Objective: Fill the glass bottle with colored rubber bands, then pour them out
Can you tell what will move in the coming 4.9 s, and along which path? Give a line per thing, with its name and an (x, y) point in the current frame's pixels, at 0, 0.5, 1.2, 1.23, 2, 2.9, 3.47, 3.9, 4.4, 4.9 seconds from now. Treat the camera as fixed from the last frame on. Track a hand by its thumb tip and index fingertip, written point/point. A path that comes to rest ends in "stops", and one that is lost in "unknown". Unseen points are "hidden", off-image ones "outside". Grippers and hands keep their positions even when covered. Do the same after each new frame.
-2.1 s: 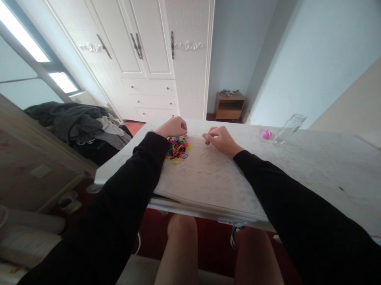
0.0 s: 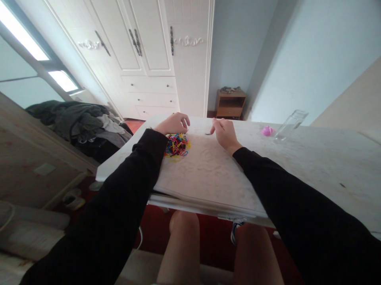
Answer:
blue rubber band: hidden hidden hidden hidden hidden (204, 132) (204, 132) (205, 131) (203, 133) (203, 163)
left hand: (185, 132)/(189, 128) (184, 130)/(188, 127) (183, 125)/(188, 122) (183, 126)/(188, 123) (189, 128)/(193, 123) (202, 131)/(199, 126) (204, 131)/(200, 126) (204, 133)/(201, 127) (204, 134)/(202, 128) (200, 123)/(197, 123)
right hand: (212, 115)/(212, 135) (211, 116)/(211, 135) (211, 118)/(211, 136) (211, 118)/(211, 136) (208, 121)/(210, 135) (207, 145)/(206, 143) (207, 138)/(207, 141) (206, 129)/(208, 134) (203, 134)/(204, 136) (205, 163)/(205, 164)

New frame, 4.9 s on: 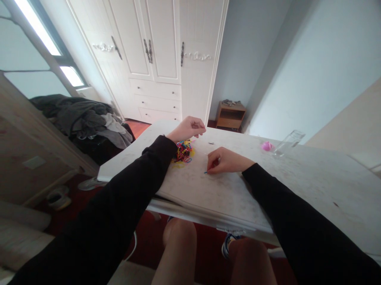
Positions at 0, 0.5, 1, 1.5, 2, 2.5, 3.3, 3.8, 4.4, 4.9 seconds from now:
yellow rubber band: hidden hidden hidden hidden hidden (197, 153) (209, 142) (210, 141) (227, 138) (229, 146)
left hand: (206, 133)/(203, 133) (195, 148)/(194, 148) (194, 146)/(193, 147) (202, 144)/(200, 143) (206, 144)/(204, 143) (195, 150)/(195, 150) (207, 145)/(206, 144) (209, 145)/(207, 142) (204, 148)/(203, 145) (196, 154)/(196, 153)
right hand: (208, 172)/(208, 173) (212, 145)/(212, 149) (216, 142)/(215, 146) (216, 144)/(214, 148) (207, 145)/(207, 150) (211, 145)/(211, 149) (213, 142)/(212, 145) (213, 141)/(213, 143) (227, 141)/(227, 140) (229, 147)/(228, 147)

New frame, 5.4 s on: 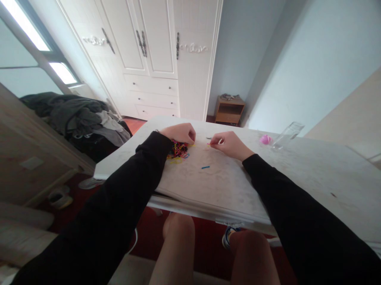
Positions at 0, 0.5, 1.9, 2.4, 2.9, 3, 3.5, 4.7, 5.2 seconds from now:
yellow rubber band: (192, 143) (193, 144) (228, 141) (228, 142) hidden hidden hidden hidden hidden
red rubber band: hidden hidden hidden hidden hidden hidden (188, 143) (206, 138) (227, 141)
left hand: (191, 143)/(192, 144) (191, 143)/(192, 145) (192, 133)/(190, 135) (187, 140)/(185, 142) (186, 143)/(185, 144) (186, 143)/(185, 144) (186, 144)/(185, 144) (205, 137)/(204, 138) (204, 134)/(203, 134)
right hand: (212, 145)/(211, 147) (211, 144)/(209, 146) (232, 143)/(229, 141) (229, 141)/(229, 140) (229, 140)/(229, 141) (229, 141)/(229, 141) (229, 140)/(228, 141) (209, 141)/(210, 144) (228, 143)/(230, 147)

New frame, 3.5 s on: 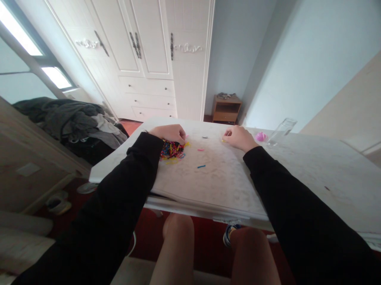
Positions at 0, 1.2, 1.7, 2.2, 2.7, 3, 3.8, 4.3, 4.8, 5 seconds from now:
red rubber band: (183, 143) (201, 138) (223, 139) (227, 154) stops
left hand: (182, 144)/(181, 144) (200, 137)/(199, 138) (199, 133)/(198, 134) (195, 133)/(197, 133) (194, 133)/(196, 133) (185, 130)/(188, 131) (179, 134)/(180, 135) (200, 134)/(199, 130) (207, 141)/(203, 136) (206, 142)/(203, 136)
right hand: (225, 139)/(224, 139) (205, 140)/(206, 143) (223, 142)/(226, 146) (228, 153)/(229, 153) (232, 154)/(232, 155) (229, 148)/(229, 150) (227, 145)/(226, 148) (216, 136)/(217, 138) (207, 138)/(205, 138) (207, 138)/(204, 140)

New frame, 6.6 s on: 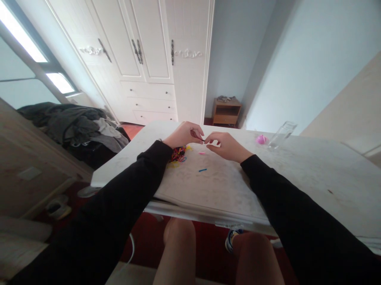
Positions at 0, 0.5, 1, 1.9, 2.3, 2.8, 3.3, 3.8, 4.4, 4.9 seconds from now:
pink rubber band: hidden hidden hidden (202, 142) (202, 143) (203, 151) stops
left hand: (205, 145)/(202, 139) (204, 143)/(202, 136) (188, 130)/(191, 130) (202, 144)/(202, 144) (202, 144)/(199, 139) (191, 142)/(195, 142) stops
right hand: (208, 145)/(205, 146) (208, 143)/(204, 145) (209, 145)/(207, 144) (206, 143)/(202, 141) (206, 145)/(204, 147) (207, 149)/(202, 149) (202, 150)/(200, 152) (187, 166)/(185, 164) (186, 161)/(185, 163) (188, 159)/(186, 162)

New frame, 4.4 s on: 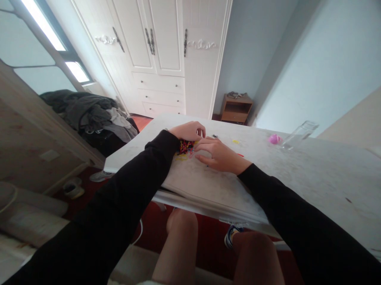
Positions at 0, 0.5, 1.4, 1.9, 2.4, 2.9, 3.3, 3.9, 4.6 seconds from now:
blue rubber band: hidden (194, 151) (214, 135) (212, 164) stops
red rubber band: hidden hidden hidden hidden (213, 137) (236, 144) (240, 153) stops
left hand: (199, 139)/(203, 139) (200, 137)/(204, 138) (213, 134)/(212, 130) (211, 134)/(211, 132) (212, 141)/(212, 138) (213, 136)/(210, 137) (209, 129)/(205, 133) (199, 140)/(199, 141) (195, 137)/(199, 137)
right hand: (195, 155)/(194, 157) (197, 153)/(195, 155) (219, 133)/(217, 140) (214, 160)/(216, 165) (212, 139)/(216, 141) (236, 144)/(237, 146) (242, 152)/(242, 154) (239, 144)/(244, 148) (239, 144)/(243, 149)

